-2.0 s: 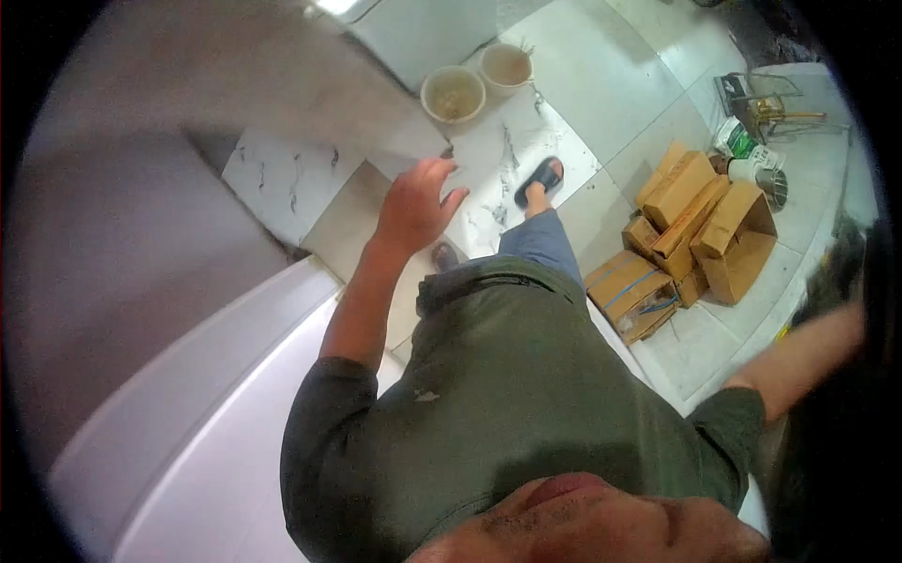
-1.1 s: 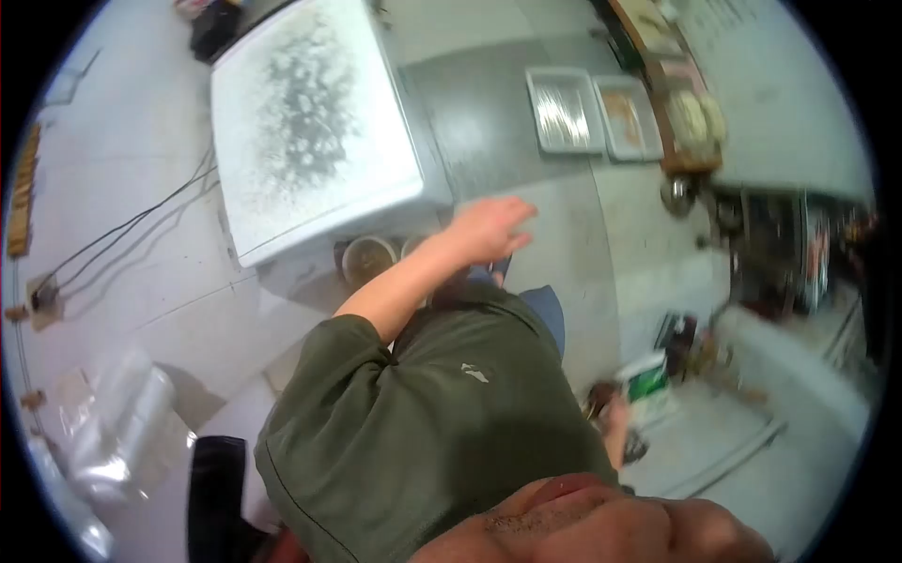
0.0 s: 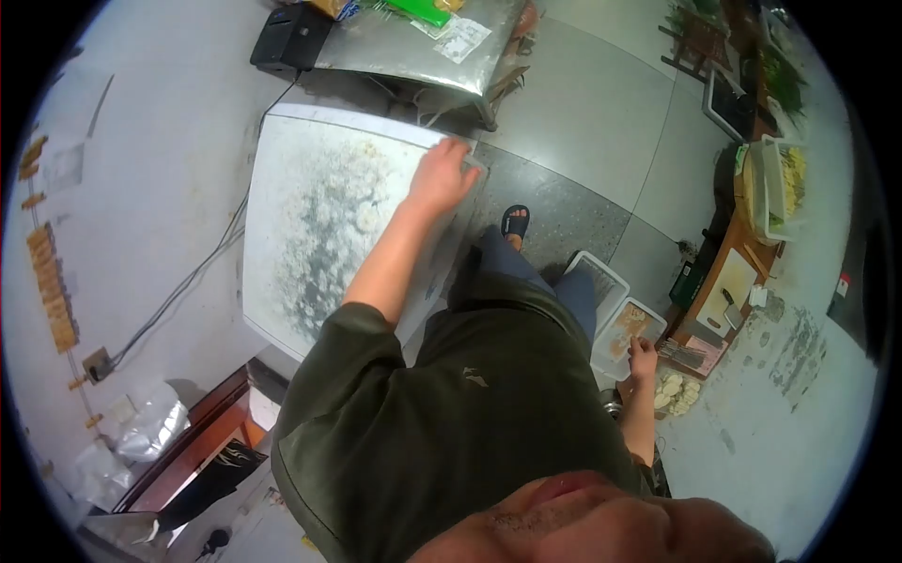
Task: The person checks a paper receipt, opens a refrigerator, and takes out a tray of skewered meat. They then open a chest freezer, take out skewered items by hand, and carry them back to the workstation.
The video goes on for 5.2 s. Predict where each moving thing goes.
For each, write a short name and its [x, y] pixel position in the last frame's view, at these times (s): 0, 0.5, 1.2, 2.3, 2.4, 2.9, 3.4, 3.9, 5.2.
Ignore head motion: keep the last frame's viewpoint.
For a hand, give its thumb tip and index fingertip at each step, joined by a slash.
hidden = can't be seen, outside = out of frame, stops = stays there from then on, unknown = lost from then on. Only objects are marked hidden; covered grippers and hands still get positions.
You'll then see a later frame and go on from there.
left hand: [475, 170]/[466, 150] [488, 69]/[460, 53] [497, 56]/[464, 50] [425, 90]/[418, 92] [427, 89]/[419, 91] [438, 89]/[427, 90] [421, 249]/[412, 258] [513, 363]/[521, 369] [298, 397]/[287, 395]
right hand: [635, 339]/[637, 341] [715, 230]/[715, 235] [709, 144]/[711, 144] [682, 114]/[683, 110] [679, 110]/[682, 113] [695, 136]/[696, 134] [573, 89]/[574, 93] [454, 140]/[457, 137] [368, 64]/[367, 80]

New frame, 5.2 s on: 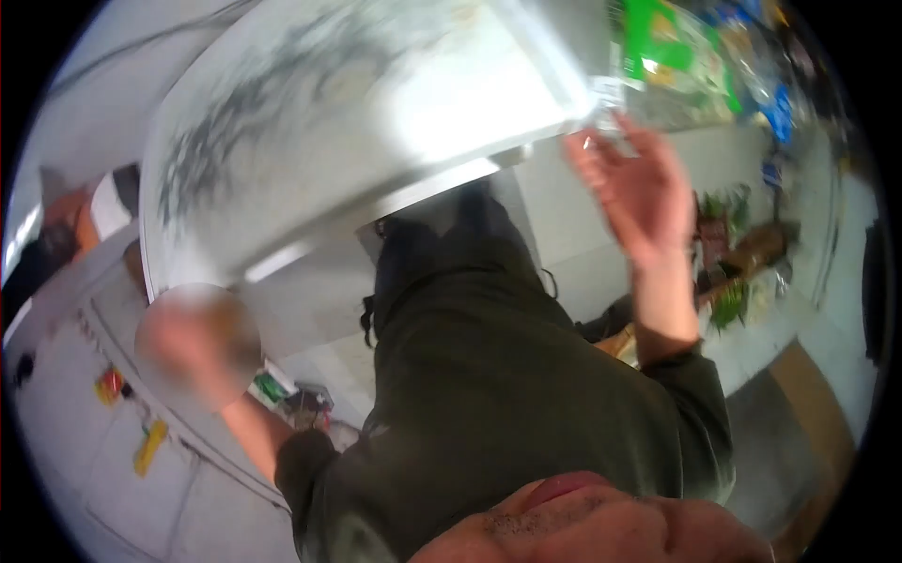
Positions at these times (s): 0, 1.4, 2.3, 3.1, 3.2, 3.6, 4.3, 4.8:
white chest freezer lid: [359, 127] [140, 58] stops
white plastic bag of bamboo skewers: hidden [295, 148] [302, 173] [312, 174] stops
translucent bag with black printed text: hidden [331, 89] [331, 89] [390, 75] [392, 76] [395, 83] stops
clear bag with orange print: hidden [323, 94] [323, 94] [323, 94] [323, 94] [323, 94] [323, 94] [319, 74]
left hand: [183, 307]/[168, 296] [327, 158]/[321, 135] [283, 168]/[274, 182] [372, 99]/[376, 98] [371, 105]/[373, 104] [372, 119]/[374, 118] [368, 64]/[362, 64] [338, 101]/[332, 88]
right hand: [648, 137]/[609, 116] [417, 142]/[428, 123] [417, 130]/[434, 114] stops

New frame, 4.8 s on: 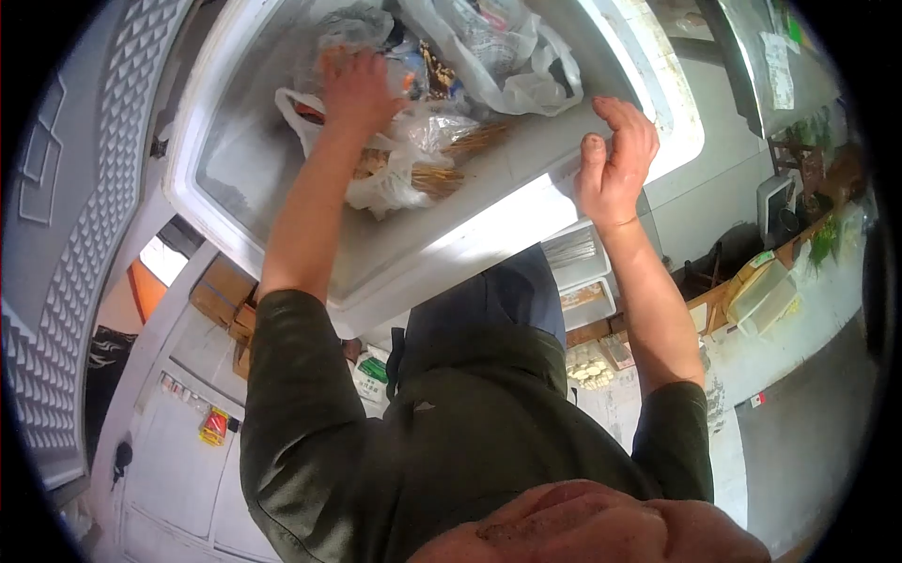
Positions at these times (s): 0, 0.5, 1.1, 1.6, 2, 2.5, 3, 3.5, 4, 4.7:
white plastic bag of bamboo skewers: [383, 176] [383, 176] [383, 176] [363, 163] [364, 197] [361, 204] [344, 211] [337, 221] [325, 190] [290, 182]
clear bag with orange print: [350, 49] [337, 83] [332, 101] [343, 101] stops
left hand: [398, 81]/[382, 65] [355, 139]/[344, 118] [250, 77]/[228, 68] [405, 126]/[397, 121] [356, 262]/[356, 264] [277, 271]/[279, 264] [226, 266]/[231, 261] [236, 267]/[239, 257] [291, 264]/[278, 242] [157, 221]/[142, 220]
right hand: [587, 133]/[600, 106] [586, 132]/[594, 104] [583, 132]/[590, 102] [581, 132]/[587, 100] [580, 127]/[587, 95] [430, 165]/[432, 133] [358, 255]/[347, 221] [350, 291]/[347, 281] [269, 322]/[252, 307] [437, 170]/[449, 155]

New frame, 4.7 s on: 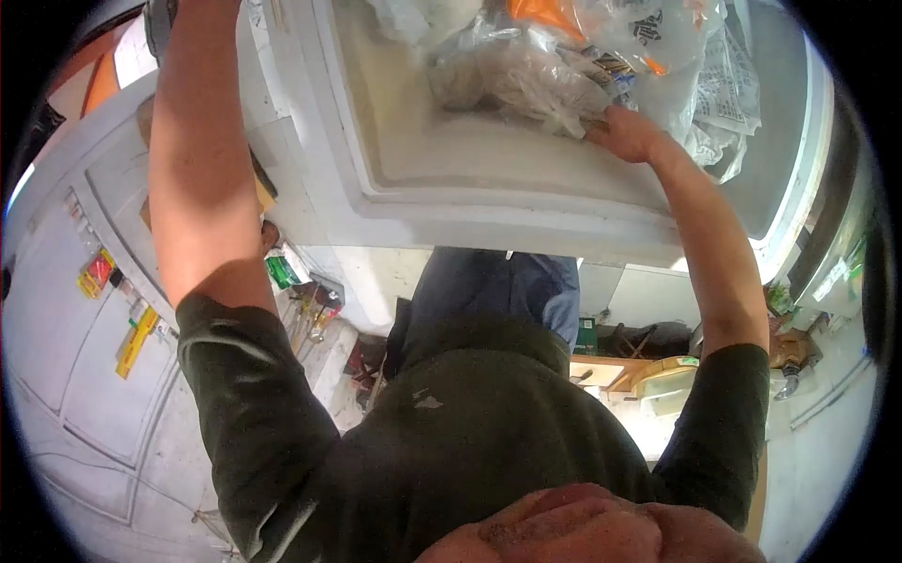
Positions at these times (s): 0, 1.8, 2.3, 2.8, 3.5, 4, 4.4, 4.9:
white plastic bag of bamboo skewers: [409, 17] hidden hidden hidden [476, 7] stops
knotted clear bag of bamboo skewers: [536, 82] hidden hidden [694, 76] [675, 79] [683, 75] [687, 94] [681, 91]
thin plastic bag of fish skewers: hidden [546, 91] [546, 91] [546, 91] [541, 96] [557, 99] [568, 106] [546, 94]

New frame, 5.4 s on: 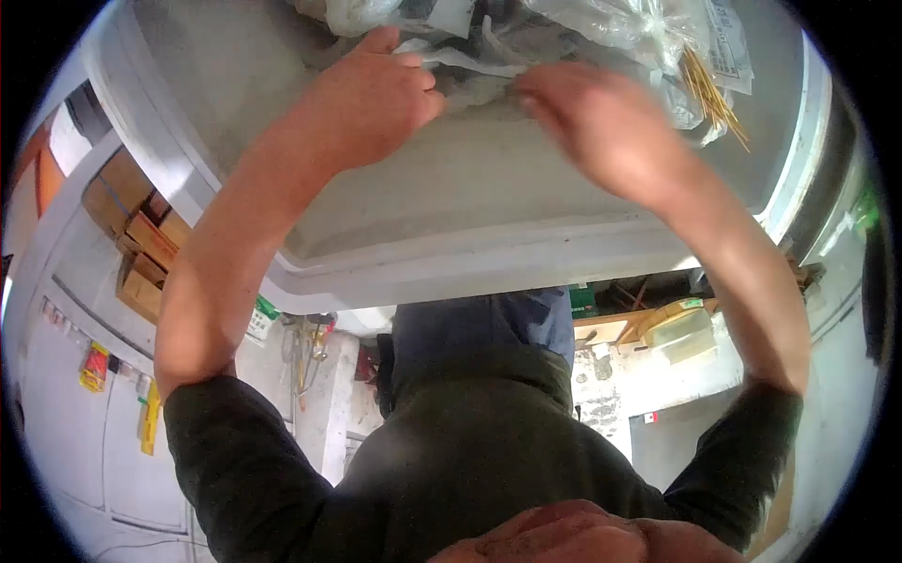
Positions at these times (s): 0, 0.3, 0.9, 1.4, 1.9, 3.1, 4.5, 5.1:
thin plastic bag of fish skewers: [472, 70] [464, 62] [495, 84] [503, 78] [523, 71] [520, 69] [483, 47] [435, 44]
bunch of fish on metal skewers: hidden hidden hidden [504, 82] [522, 87] [507, 70] [684, 55] [837, 246]
left hand: [398, 111]/[410, 112] [394, 131]/[396, 137] [368, 124]/[362, 138] [397, 118]/[389, 136] [401, 140]/[391, 146] [392, 146]/[374, 163] [516, 142]/[512, 94] [687, 536]/[719, 525]
right hand: [538, 108]/[536, 86] [466, 94]/[460, 88] [466, 68]/[465, 61] [513, 98]/[526, 96] [525, 94]/[535, 92] [531, 82]/[553, 80] [759, 251]/[741, 242] [717, 405]/[696, 392]

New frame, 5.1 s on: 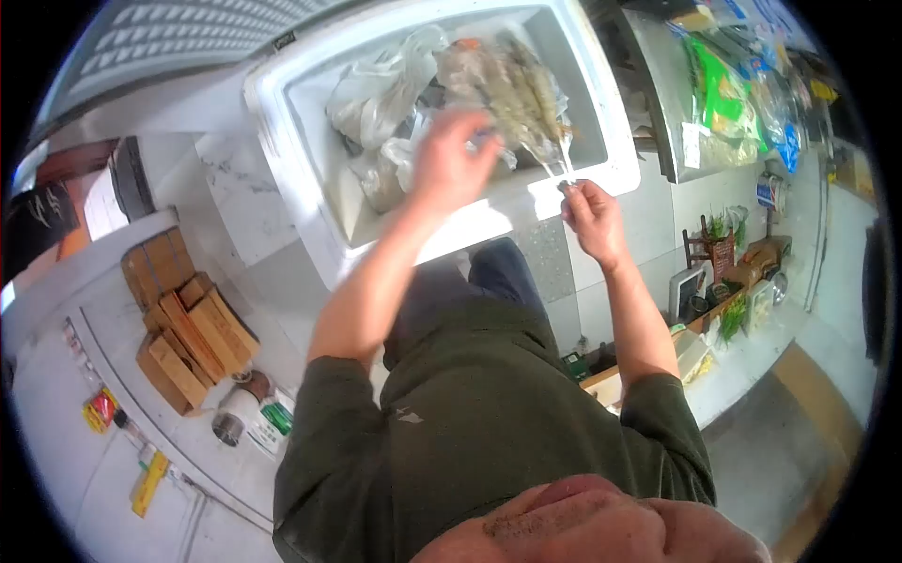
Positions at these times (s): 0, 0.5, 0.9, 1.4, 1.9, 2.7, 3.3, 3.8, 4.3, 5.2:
white chest freezer lid: [155, 42] outside [431, 138] hidden hidden [456, 129] stops
bunch of fish on metal skewers: [524, 99] [755, 189] [735, 68] [232, 410] [299, 513] outside outside [441, 541] [438, 550] [438, 550]
right hand: [568, 190]/[564, 203] [709, 265]/[718, 259] [748, 219]/[736, 204] [275, 460]/[289, 459] [278, 507]/[282, 506] outside outside [417, 552]/[415, 548] outside [494, 431]/[499, 419]

